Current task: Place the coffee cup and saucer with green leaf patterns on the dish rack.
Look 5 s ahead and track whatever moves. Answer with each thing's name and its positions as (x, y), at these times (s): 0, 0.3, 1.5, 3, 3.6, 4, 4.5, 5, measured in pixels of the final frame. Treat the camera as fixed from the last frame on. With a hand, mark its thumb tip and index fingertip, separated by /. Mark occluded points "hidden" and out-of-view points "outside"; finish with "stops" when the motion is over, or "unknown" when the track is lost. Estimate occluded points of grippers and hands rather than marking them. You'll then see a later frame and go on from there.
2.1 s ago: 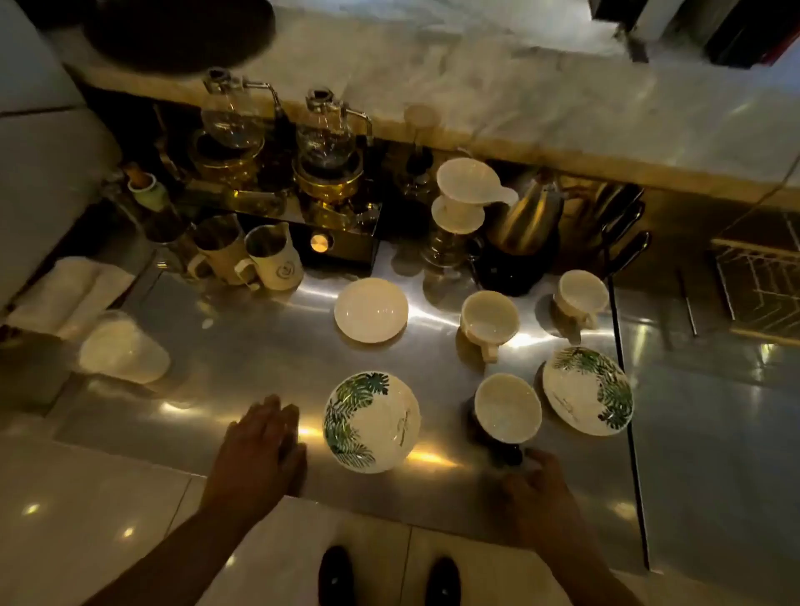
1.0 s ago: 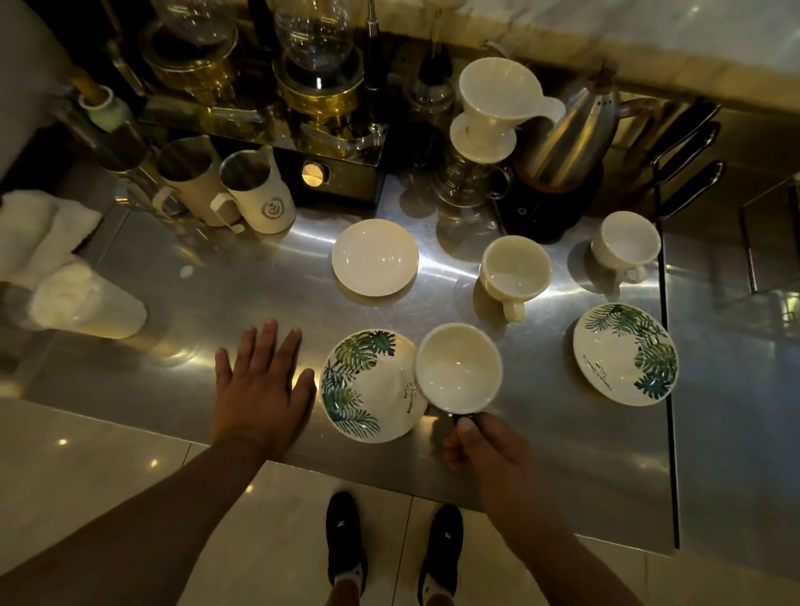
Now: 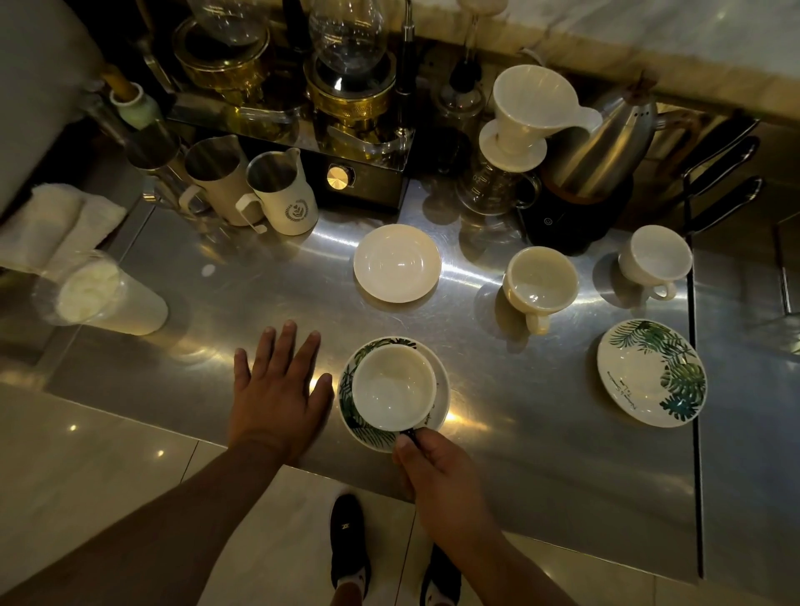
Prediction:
wide cream cup: (540, 282) (540, 282) (540, 282) (398, 249) stops
right hand: (401, 436)/(391, 456) (396, 439)/(385, 456) (540, 321)/(525, 333) (417, 278)/(405, 297) (402, 279)/(394, 294) (407, 278)/(404, 294) (599, 287)/(616, 283) (650, 289)/(655, 291)

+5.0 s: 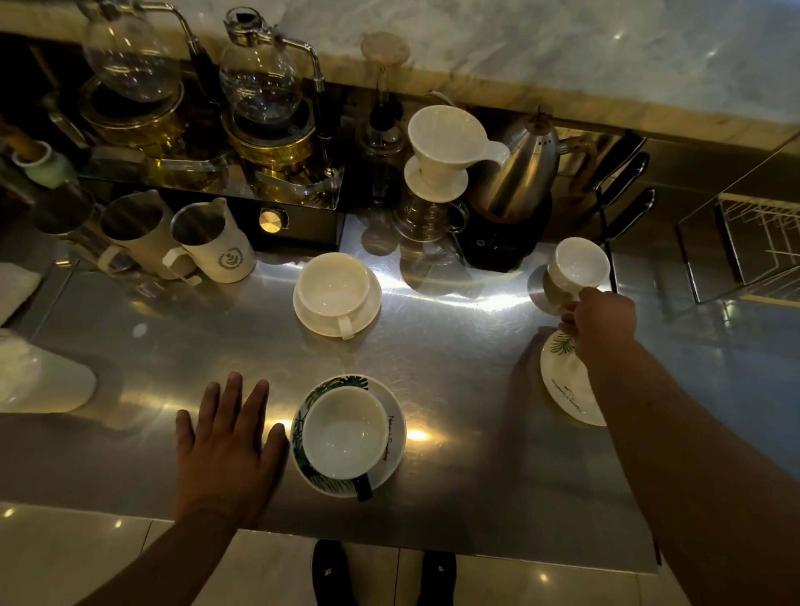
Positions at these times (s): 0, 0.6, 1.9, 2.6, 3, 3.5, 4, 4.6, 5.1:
small white cup: (579, 266) (576, 260) (607, 364) stops
left hand: (274, 424)/(256, 384) (274, 424)/(256, 383) (275, 426)/(256, 386) (276, 425)/(256, 385) (275, 424)/(256, 385) (275, 426)/(257, 386) (275, 427)/(257, 386) (276, 428)/(259, 389) (296, 446)/(288, 418)
right hand: (576, 298)/(582, 298) (571, 290)/(566, 291) (599, 401)/(590, 397) (597, 407)/(588, 405) (599, 411)/(589, 411) (599, 403)/(587, 406) (609, 405)/(605, 406) (429, 459)/(436, 410) (385, 434)/(383, 411)

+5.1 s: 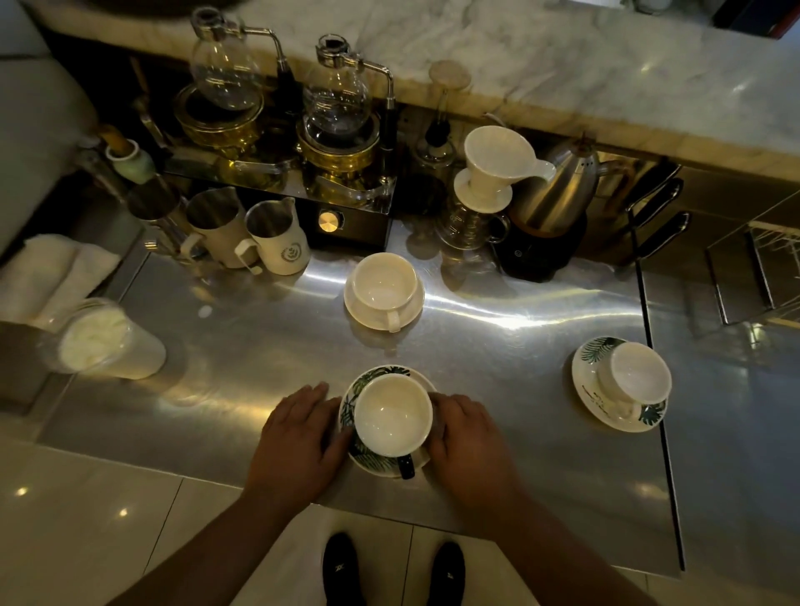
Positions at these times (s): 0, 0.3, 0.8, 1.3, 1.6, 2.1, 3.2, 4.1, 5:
dark cup with white interior: (392, 416) (392, 418) (423, 424) (589, 457) outside outside outside outside outside
green leaf patterned saucer: (390, 422) (392, 423) (417, 431) (560, 461) (742, 508) outside outside outside outside
left hand: (345, 424)/(335, 400) (353, 421)/(346, 395) (381, 418)/(379, 386) (543, 439)/(541, 391) (716, 490)/(713, 427) outside outside outside outside
right hand: (429, 418)/(426, 398) (417, 411)/(417, 396) (448, 426)/(453, 402) (636, 476)/(636, 443) outside outside outside outside outside

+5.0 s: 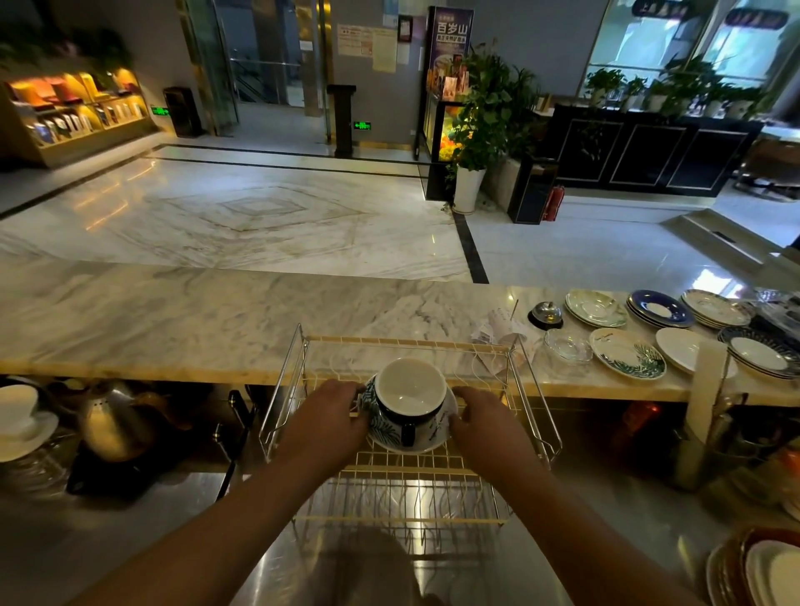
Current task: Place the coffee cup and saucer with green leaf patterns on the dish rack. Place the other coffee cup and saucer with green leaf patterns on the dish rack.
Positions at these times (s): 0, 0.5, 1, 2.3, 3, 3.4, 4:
dark cup with white interior: (410, 396) (410, 395) (394, 385) (357, 348) stops
green leaf patterned saucer: (409, 412) (409, 411) (392, 401) (359, 363) (355, 358) stops
left hand: (371, 404)/(364, 383) (395, 484)/(390, 429) (385, 473)/(376, 419) (379, 439)/(339, 376) (374, 434)/(343, 377) (349, 511)/(333, 451) outside
right hand: (447, 411)/(451, 390) (439, 475)/(440, 422) (416, 466)/(418, 414) (376, 418)/(378, 375) (369, 416)/(373, 374) (357, 491)/(359, 427) outside

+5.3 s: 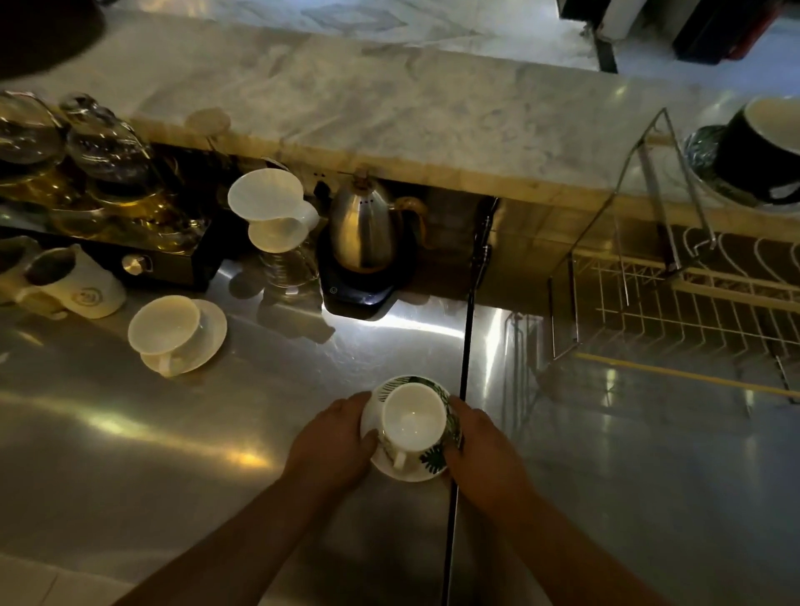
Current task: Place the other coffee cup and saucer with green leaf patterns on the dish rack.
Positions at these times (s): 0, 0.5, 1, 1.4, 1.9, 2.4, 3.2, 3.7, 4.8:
small white cup: (414, 419) (424, 417) (575, 410) outside outside outside outside outside outside
green leaf patterned saucer: (410, 429) (419, 428) (523, 419) (681, 438) outside outside outside outside outside
left hand: (379, 429)/(372, 391) (384, 426)/(385, 388) (484, 415)/(494, 367) (634, 435)/(636, 381) (787, 409)/(796, 349) outside outside outside outside
right hand: (443, 437)/(442, 397) (456, 421)/(449, 396) (601, 432)/(598, 396) (782, 455)/outside outside outside outside outside outside

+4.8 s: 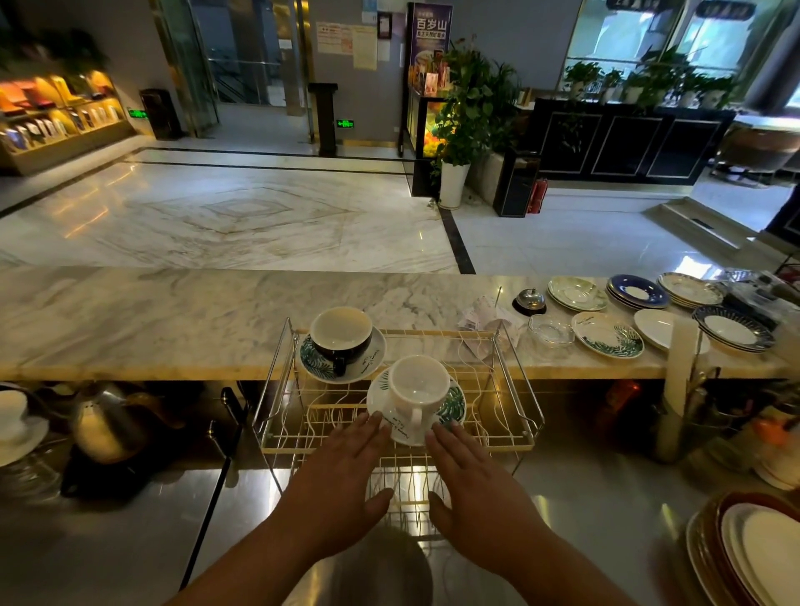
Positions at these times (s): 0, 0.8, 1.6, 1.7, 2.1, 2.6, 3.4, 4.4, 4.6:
small white cup: (419, 386) (435, 372) (455, 344) (457, 342) (459, 336) stops
green leaf patterned saucer: (416, 404) (432, 388) (452, 359) (454, 356) (456, 350) stops
left hand: (395, 487)/(388, 415) (431, 471)/(419, 398) (458, 447)/(441, 372) (458, 439)/(442, 371) (455, 408)/(444, 364) (450, 416)/(441, 367) (414, 394)/(384, 361) (444, 408)/(440, 373) (450, 411)/(443, 372)
right hand: (427, 490)/(429, 424) (437, 481)/(441, 413) (447, 441)/(454, 378) (447, 433)/(455, 376) (452, 415)/(458, 369) (443, 420)/(449, 368) (426, 413)/(430, 370) (450, 426)/(454, 377) (453, 423)/(459, 376)

